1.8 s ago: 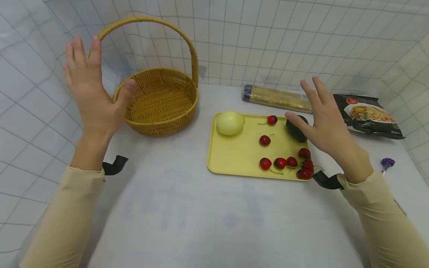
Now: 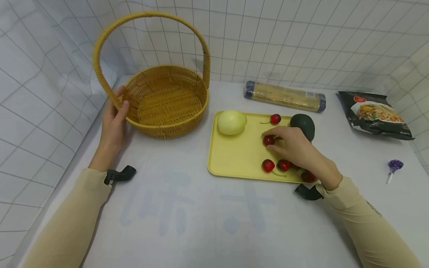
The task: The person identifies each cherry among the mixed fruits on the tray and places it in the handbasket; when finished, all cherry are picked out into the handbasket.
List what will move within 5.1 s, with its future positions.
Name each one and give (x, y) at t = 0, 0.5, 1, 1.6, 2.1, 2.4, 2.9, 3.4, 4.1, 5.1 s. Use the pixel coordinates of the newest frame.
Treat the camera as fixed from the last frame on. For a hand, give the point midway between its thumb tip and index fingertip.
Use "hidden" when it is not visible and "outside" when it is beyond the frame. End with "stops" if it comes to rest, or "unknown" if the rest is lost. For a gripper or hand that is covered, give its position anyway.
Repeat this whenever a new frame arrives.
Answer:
yellow wicker basket: (166, 101) (174, 105) stops
red cherry: (269, 140) (271, 139) (271, 134) (242, 114) (210, 115) (204, 112) (173, 109) stops
red cherry: (276, 119) (276, 119) (276, 119) (276, 119) (276, 119) (276, 119) (276, 119) (275, 120) (274, 121) (259, 128)
right hand: (259, 141) (261, 140) (259, 135) (231, 116) (199, 116) (196, 111) (215, 100) (245, 102) (265, 114) (250, 130)

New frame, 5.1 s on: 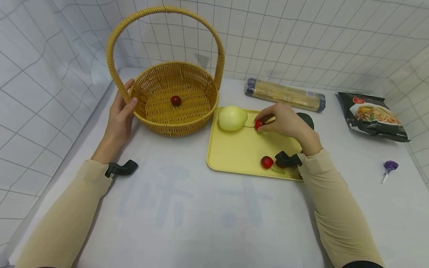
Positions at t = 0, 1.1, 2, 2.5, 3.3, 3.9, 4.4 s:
red cherry: (259, 125) (259, 105) (206, 105) (201, 92) stops
right hand: (250, 126) (249, 105) (200, 103) (222, 103) (254, 127) (262, 149) (257, 161)

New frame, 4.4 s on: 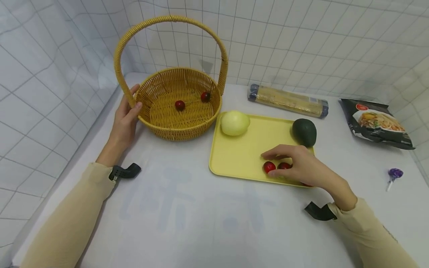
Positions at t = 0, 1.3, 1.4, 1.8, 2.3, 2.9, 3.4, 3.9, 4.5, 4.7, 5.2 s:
red cherry: (269, 167) (259, 144) (257, 139) (240, 120) (210, 108) (173, 102) (163, 106) stops
right hand: (259, 166) (250, 146) (247, 141) (229, 122) (198, 109) (163, 100) (178, 100) (209, 108) (244, 121) (254, 125) (276, 140)

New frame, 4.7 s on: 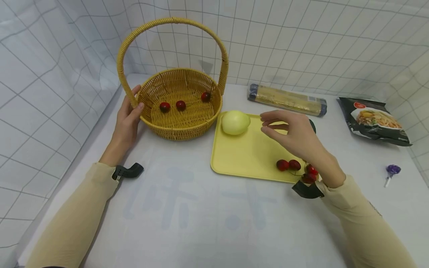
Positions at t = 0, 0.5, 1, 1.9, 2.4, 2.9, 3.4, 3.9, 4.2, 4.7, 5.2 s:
red cherry: (282, 165) (282, 165) (282, 165) (284, 164) (284, 159) (267, 135) (235, 113) (208, 108) (207, 117) stops
right hand: (255, 124) (277, 139) (279, 153) (272, 163) (272, 160) (256, 136) (222, 113) (199, 103) (210, 104) (249, 120) (278, 134)

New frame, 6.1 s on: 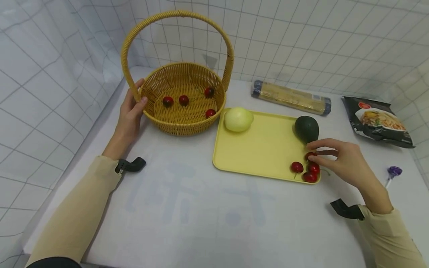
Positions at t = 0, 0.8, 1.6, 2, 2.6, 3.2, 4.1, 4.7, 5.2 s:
red cherry: (311, 156) (297, 157) (296, 151) (300, 151) (299, 150) (295, 134) (232, 92) (201, 101) (201, 101)
right hand: (300, 154) (287, 159) (286, 157) (287, 157) (288, 157) (282, 140) (214, 103) (195, 108) (209, 104)

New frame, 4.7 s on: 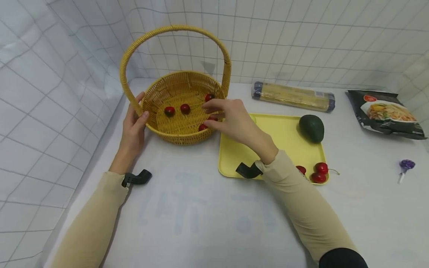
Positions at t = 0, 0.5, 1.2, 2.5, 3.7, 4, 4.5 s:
red cherry: (301, 170) (301, 170) (301, 170) (299, 171) (287, 154) (264, 142) (219, 122)
right hand: (197, 117) (209, 112) (260, 127) (290, 166) (278, 157) (255, 144) (210, 125)

